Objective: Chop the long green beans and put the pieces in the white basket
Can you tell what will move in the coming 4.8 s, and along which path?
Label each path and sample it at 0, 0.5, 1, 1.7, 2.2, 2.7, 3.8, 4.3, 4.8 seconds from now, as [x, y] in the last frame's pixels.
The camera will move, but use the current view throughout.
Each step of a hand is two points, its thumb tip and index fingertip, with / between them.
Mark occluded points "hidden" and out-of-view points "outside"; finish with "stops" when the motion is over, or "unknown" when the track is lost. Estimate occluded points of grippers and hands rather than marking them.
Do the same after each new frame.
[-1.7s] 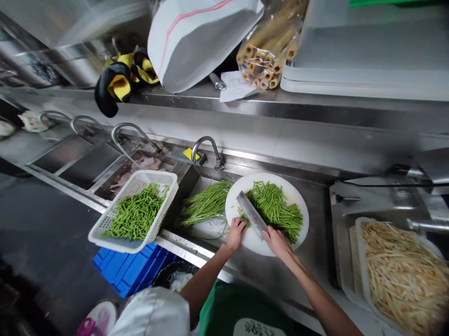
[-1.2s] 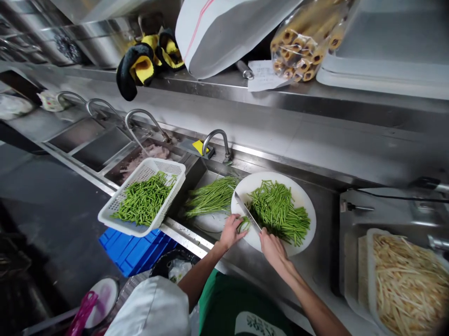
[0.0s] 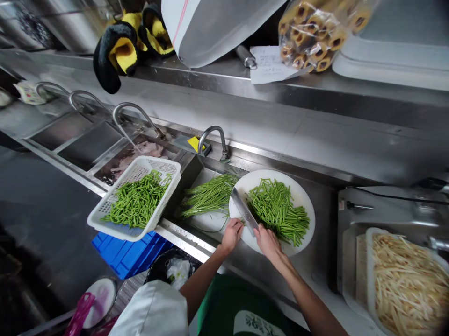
steel cleaver with black handle: [245, 212] [313, 230] [269, 234] [254, 236] [301, 247] [293, 242] [270, 262] [317, 252] [324, 243]
handful of green bean ends: [241, 222] [259, 197] [213, 228] [238, 228] [242, 227] hidden hidden hidden hidden
left hand: [244, 226]/[247, 227] [267, 204]/[268, 209] [217, 226]/[214, 230] [239, 228]/[242, 228] [240, 231]/[243, 231] unknown
right hand: [257, 230]/[258, 232] [316, 256]/[315, 262] [287, 266]/[286, 270] [270, 260]/[271, 262] [307, 279]/[307, 285] [298, 273]/[302, 280] [289, 301]/[287, 303] [323, 288]/[322, 292] [329, 266]/[327, 274]

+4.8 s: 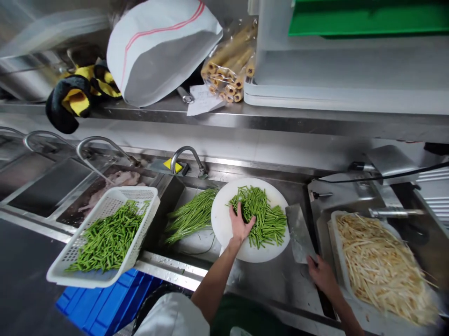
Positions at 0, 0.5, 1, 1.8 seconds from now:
steel cleaver with black handle: [300, 235] [291, 238] [282, 241] [287, 246]
batch of chopped green beans: [265, 220] [268, 217] [270, 212] [280, 209]
left hand: [254, 217]/[240, 202] [276, 225]/[260, 205] [284, 227]/[278, 210] [291, 231]/[289, 214]

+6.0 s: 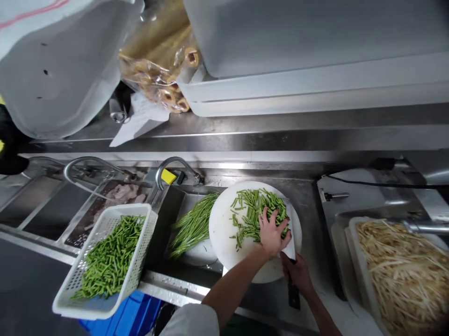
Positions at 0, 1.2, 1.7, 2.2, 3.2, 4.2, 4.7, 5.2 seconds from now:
steel cleaver with black handle: [289, 241] [125, 239] [259, 266] [312, 295] [274, 257] [96, 245] [229, 249] [300, 277]
batch of chopped green beans: [271, 212] [97, 262] hidden hidden hidden hidden hidden hidden
batch of chopped green beans: [246, 217] [246, 217] [246, 217] [256, 222] [266, 221] [88, 252] hidden hidden
left hand: [290, 233]/[290, 219] [74, 263]/[86, 260] [157, 230]/[164, 223] [262, 195]/[258, 184] [281, 236]/[280, 219] [101, 244]/[99, 237] [144, 229]/[149, 227] [233, 220]/[238, 219]
right hand: [280, 252]/[286, 263] [125, 258]/[138, 259] [247, 299]/[256, 319] [307, 329]/outside [268, 257]/[271, 267] [103, 262]/[106, 265] [219, 281]/[230, 296] [293, 307]/[298, 329]

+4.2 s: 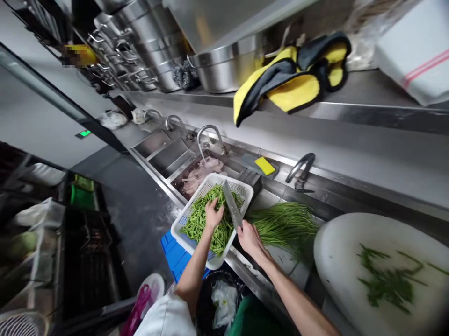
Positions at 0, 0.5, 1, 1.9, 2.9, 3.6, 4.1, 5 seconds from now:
steel cleaver with black handle: [233, 207] [417, 314] outside outside outside outside outside outside
leftover green bean pieces: [389, 283] [389, 283] [389, 283] [397, 285] [394, 278] [401, 283] [398, 281] [396, 282]
left hand: [221, 204]/[218, 197] [265, 213]/[267, 213] [379, 262]/[384, 265] [389, 276]/[378, 276] [389, 277]/[387, 278] [399, 275]/[399, 277] [379, 267]/[381, 269] [400, 271]/[390, 271]
right hand: [237, 226]/[241, 231] outside outside outside outside outside outside outside

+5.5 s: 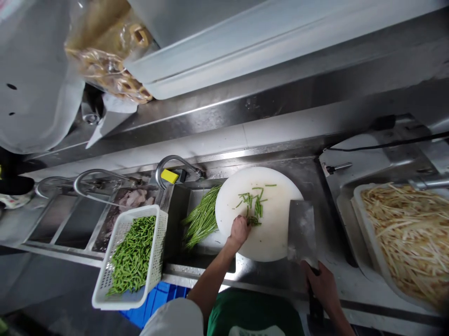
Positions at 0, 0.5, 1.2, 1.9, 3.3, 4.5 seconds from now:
steel cleaver with black handle: [302, 233] [301, 233] [302, 233] [302, 233] [302, 236] [303, 252]
left hand: [249, 226]/[248, 225] [250, 232]/[250, 229] [253, 232]/[253, 231] [247, 212]/[250, 214] [242, 199]/[245, 198] [249, 229]/[251, 218]
right hand: [303, 260]/[307, 270] [302, 260]/[305, 271] [303, 259]/[305, 270] [302, 259]/[307, 275] [303, 262]/[309, 278] [306, 281]/[314, 296]

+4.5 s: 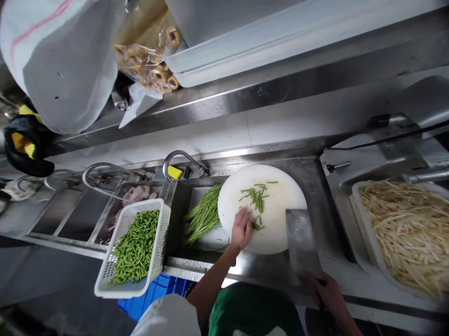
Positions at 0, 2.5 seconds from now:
steel cleaver with black handle: [302, 245] [304, 221]
left hand: [251, 222]/[253, 212] [261, 217]/[244, 194]
right hand: [305, 271]/[312, 286] [304, 240]/[312, 255]

